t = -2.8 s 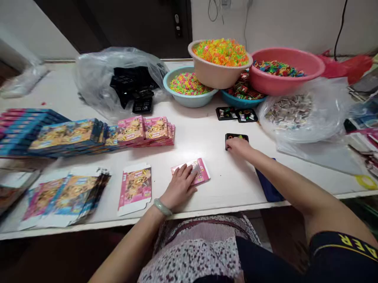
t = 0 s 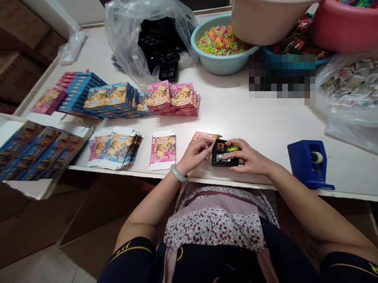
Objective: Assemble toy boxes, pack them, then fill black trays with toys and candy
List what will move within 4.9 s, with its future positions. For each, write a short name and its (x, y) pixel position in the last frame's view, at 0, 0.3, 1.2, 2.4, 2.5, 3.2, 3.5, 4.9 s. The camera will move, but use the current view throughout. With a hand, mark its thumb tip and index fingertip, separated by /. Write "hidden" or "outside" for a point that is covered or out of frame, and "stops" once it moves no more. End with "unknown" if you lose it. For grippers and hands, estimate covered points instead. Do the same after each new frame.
pink toy box: (204, 143) (206, 143) (217, 144) (226, 168) (225, 168) (227, 168) (237, 155) (241, 162)
black tray of toys and candy: (226, 153) (227, 150) (233, 151) hidden hidden hidden hidden hidden
left hand: (211, 149)/(206, 155) (218, 149)/(214, 154) (233, 152)/(228, 156) (223, 162)/(222, 159) (222, 158)/(221, 156) (218, 166)/(222, 162) (227, 155)/(230, 150) (233, 162)/(249, 151)
right hand: (232, 166)/(223, 159) (226, 161)/(220, 154) (237, 155)/(235, 152) (238, 162)/(239, 160) (237, 161)/(237, 158) (238, 165)/(235, 163) (317, 170)/(312, 165) (243, 154)/(244, 140)

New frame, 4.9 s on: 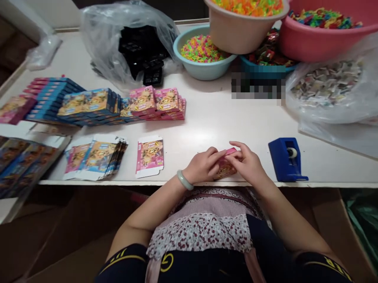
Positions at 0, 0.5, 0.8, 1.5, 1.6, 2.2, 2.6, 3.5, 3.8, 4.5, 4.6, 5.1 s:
pink toy box: (226, 163) (205, 159) (178, 109) (166, 97) stops
pink toy box: (150, 156) (150, 156) (152, 160) (153, 152) (163, 150) (194, 148) (209, 155) (212, 167) (211, 166) (224, 154) (224, 154) (231, 162)
left hand: (219, 164)/(232, 152) (198, 151)/(203, 147) (148, 159)/(138, 155) (141, 154)/(144, 151) (152, 151)/(155, 149) (186, 148)/(185, 146) (200, 162)/(194, 140) (206, 157)/(206, 155) (206, 160)/(206, 154) (216, 150)/(212, 144) (215, 151)/(212, 144) (223, 160)/(228, 149)
right hand: (226, 155)/(228, 142) (214, 158)/(217, 153) (185, 113)/(192, 108) (167, 147)/(163, 141) (168, 143)/(169, 136) (203, 146)/(207, 136) (217, 156)/(224, 137) (221, 155)/(222, 154) (222, 160)/(220, 160) (305, 173)/(300, 172) (307, 175)/(302, 175) (254, 174)/(247, 168)

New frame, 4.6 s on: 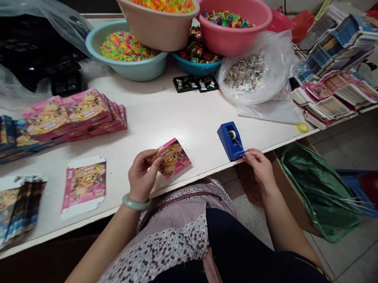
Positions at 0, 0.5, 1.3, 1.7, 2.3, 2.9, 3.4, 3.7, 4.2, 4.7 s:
pink toy box: (173, 159) (179, 165) (145, 163) (143, 159) (135, 163) (130, 163) (130, 162) (131, 160) (139, 158) (149, 158)
black tray of toys and candy: (185, 83) (185, 83) (185, 83) (180, 87) (170, 132) (165, 138) (158, 157) (160, 156) (160, 158) (167, 157)
left hand: (162, 159)/(157, 153) (171, 166)/(170, 153) (123, 167)/(133, 165) (153, 172)/(156, 156) (136, 176)/(149, 163) (150, 164)/(153, 166) (143, 161)/(140, 168) (144, 160)/(141, 165) (155, 158)/(153, 162) (165, 158)/(164, 159)
right hand: (245, 153)/(244, 154) (199, 169)/(195, 165) (184, 110)/(182, 109) (185, 94)/(183, 94) (172, 141)/(170, 141) (174, 147)/(165, 142) (169, 167)/(157, 161) (170, 165)/(160, 158) (162, 170)/(158, 157) (172, 163)/(170, 165)

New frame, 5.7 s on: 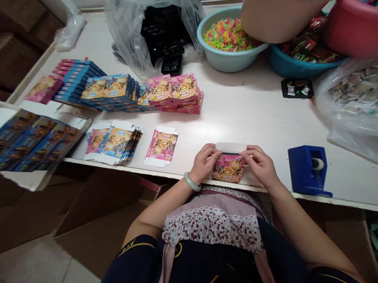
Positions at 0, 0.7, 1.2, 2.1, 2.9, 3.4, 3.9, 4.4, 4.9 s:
pink toy box: (229, 167) (229, 172) (235, 154) (238, 156) (247, 165) (237, 163) (227, 111) (230, 101) (230, 101)
pink toy box: (162, 146) (162, 146) (162, 146) (162, 146) (162, 146) (162, 146) (166, 151) (179, 147) (210, 142)
left hand: (220, 153)/(220, 156) (222, 171)/(227, 166) (223, 149)/(223, 145) (226, 151)/(226, 145) (238, 163)/(242, 156) (232, 155)/(237, 151) (157, 152)/(150, 147) (174, 146)/(175, 144) (202, 145)/(201, 137)
right hand: (243, 155)/(239, 154) (241, 172)/(240, 168) (325, 177)/(321, 172) (326, 192)/(319, 192) (274, 180)/(268, 175) (240, 154)/(242, 149) (232, 112)/(235, 104) (186, 143)/(188, 139) (222, 149)/(228, 131)

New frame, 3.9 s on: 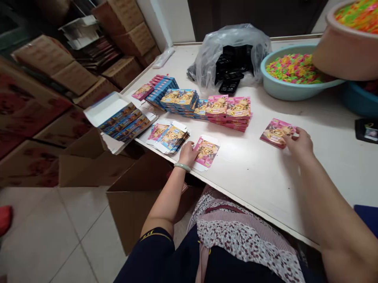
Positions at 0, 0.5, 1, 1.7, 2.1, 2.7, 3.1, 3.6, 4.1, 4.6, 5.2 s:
pink toy box: (278, 133) (283, 124) stops
pink toy box: (206, 153) (227, 153) (259, 158) (275, 183) (270, 184) (280, 180) (303, 189) (301, 188) (286, 177) (289, 180) (311, 198)
left hand: (199, 151)/(195, 145) (223, 151)/(223, 149) (248, 158)/(248, 151) (264, 168)/(264, 164) (268, 170)/(266, 169) (267, 168)/(266, 161) (287, 178)/(285, 169) (284, 174)/(281, 165) (276, 163)/(271, 156) (278, 165)/(270, 156) (290, 193)/(330, 190)
right hand: (283, 135)/(290, 128) (235, 151)/(235, 149) (271, 169)/(281, 153) (296, 182)/(290, 176) (285, 179)/(286, 178) (314, 205)/(320, 191) outside outside outside outside (318, 191)/(313, 177)

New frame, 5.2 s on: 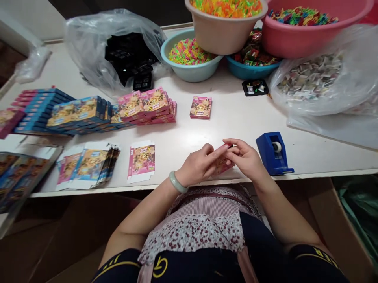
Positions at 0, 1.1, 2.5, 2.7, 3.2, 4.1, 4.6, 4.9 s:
pink toy box: (220, 160) (179, 141) (176, 151) (174, 151) (178, 152) (193, 153) (204, 161) (205, 167)
black tray of toys and candy: (255, 87) (250, 86) (220, 135) (219, 134) (200, 156) (211, 155) (201, 151) (203, 156)
left hand: (213, 163)/(228, 146) (180, 156)/(181, 145) (193, 162)/(190, 157) (190, 158)/(191, 159) (185, 155)/(182, 159) (205, 156)/(206, 157) (190, 157)/(190, 147) (194, 165)/(192, 155)
right hand: (224, 151)/(222, 142) (252, 91)/(248, 90) (214, 145)/(216, 136) (217, 143)/(217, 134) (206, 168)/(196, 162) (211, 161)/(209, 162) (208, 157)/(204, 148) (218, 160)/(216, 150)

